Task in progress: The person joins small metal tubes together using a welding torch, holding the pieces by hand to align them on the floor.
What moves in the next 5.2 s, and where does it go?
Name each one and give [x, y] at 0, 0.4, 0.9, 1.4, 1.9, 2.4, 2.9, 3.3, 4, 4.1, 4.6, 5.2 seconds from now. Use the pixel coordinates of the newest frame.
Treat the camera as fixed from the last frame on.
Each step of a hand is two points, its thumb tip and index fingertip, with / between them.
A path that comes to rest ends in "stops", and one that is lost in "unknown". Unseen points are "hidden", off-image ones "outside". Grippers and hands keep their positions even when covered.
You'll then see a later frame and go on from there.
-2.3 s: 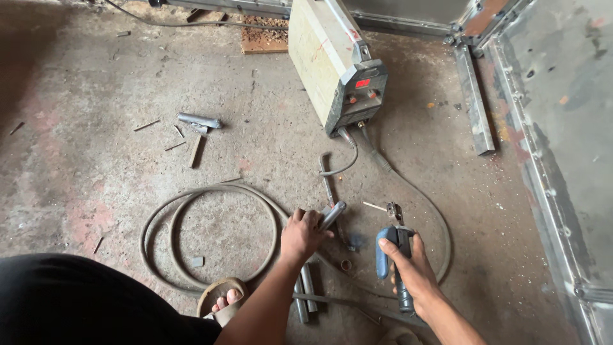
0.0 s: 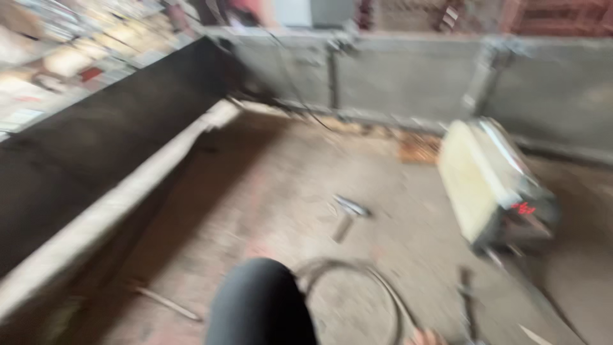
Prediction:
short gray metal tube: hidden [460, 342] [466, 343] [470, 343] [469, 343] outside outside [466, 343] [468, 344] outside [458, 340] [455, 341]
left hand: [391, 296]/[392, 288] [444, 338]/[446, 328] [444, 332]/[446, 323] [448, 327]/[436, 341] [448, 331]/[439, 319] [453, 333]/[444, 331] [445, 337]/[443, 323] [444, 336]/[441, 325] [445, 338]/[444, 324] [442, 336]/[444, 324] [440, 330]/[437, 320] [431, 332]/[436, 329]
right hand: [475, 308]/[492, 316] outside outside outside outside outside outside outside outside outside outside outside

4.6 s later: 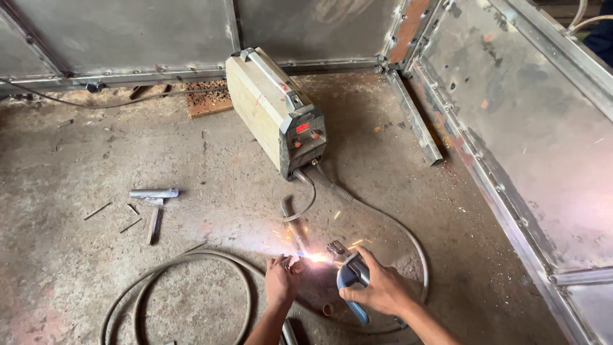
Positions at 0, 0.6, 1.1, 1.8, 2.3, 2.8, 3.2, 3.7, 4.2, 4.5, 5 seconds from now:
blue and black welding electrode holder: [355, 275] [355, 276] [356, 275] [357, 274] [357, 275] [358, 274] [358, 274] [358, 275] [361, 282] [378, 251] [379, 246]
right hand: [342, 297]/[362, 245] [346, 293]/[366, 251] [345, 290]/[364, 251] [347, 289]/[367, 249] [348, 292]/[368, 254] [347, 291]/[367, 251] [348, 290]/[368, 252] [347, 289]/[366, 249] [349, 288]/[372, 242] [362, 259]/[393, 224] [362, 252]/[393, 225]

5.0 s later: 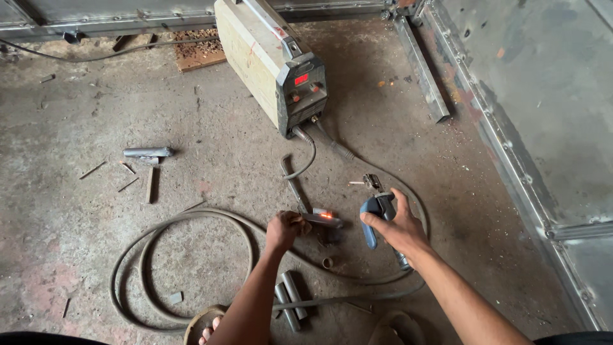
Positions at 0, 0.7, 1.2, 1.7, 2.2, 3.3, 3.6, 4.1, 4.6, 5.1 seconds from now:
blue and black welding electrode holder: [379, 212] [380, 213] [381, 212] [367, 237] [353, 274] [345, 269] [343, 270] [346, 267] stops
left hand: [301, 220]/[299, 216] [308, 216]/[302, 230] [304, 218]/[304, 217] [304, 225]/[304, 213] [311, 229]/[308, 222] [307, 229]/[308, 225] [307, 231]/[307, 228] [305, 227]/[309, 227] [307, 223]/[300, 217] [310, 232]/[305, 223]
right hand: [361, 218]/[395, 191] [362, 219]/[395, 192] [364, 218]/[396, 190] [351, 250]/[379, 210] [336, 275]/[373, 254] [328, 278]/[363, 246] [329, 282]/[361, 247] [329, 280]/[366, 247] stops

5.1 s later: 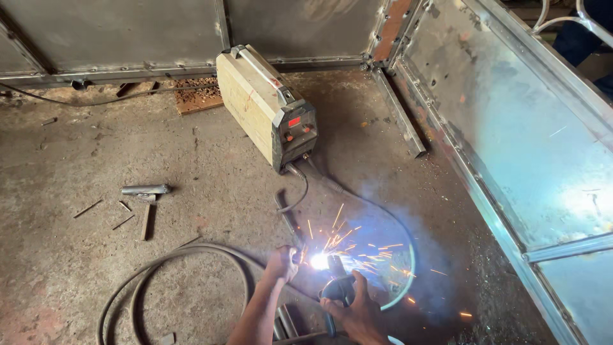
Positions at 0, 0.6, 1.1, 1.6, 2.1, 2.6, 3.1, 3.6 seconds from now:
blue and black welding electrode holder: [339, 289] [341, 288] [342, 289] [343, 287] [345, 286] [346, 286] [380, 270] [380, 288]
left hand: [301, 263]/[296, 254] [300, 262]/[299, 256] [299, 261]/[299, 254] [299, 262]/[298, 255] [296, 260]/[299, 252] [299, 262]/[298, 255] [301, 259]/[298, 253] [296, 252]/[290, 239]
right hand: [325, 304]/[357, 272] [326, 301]/[360, 272] [326, 300]/[358, 274] [328, 298]/[361, 271] [329, 298]/[364, 272] [330, 296]/[365, 271] [357, 272]/[399, 259] [382, 297]/[390, 259]

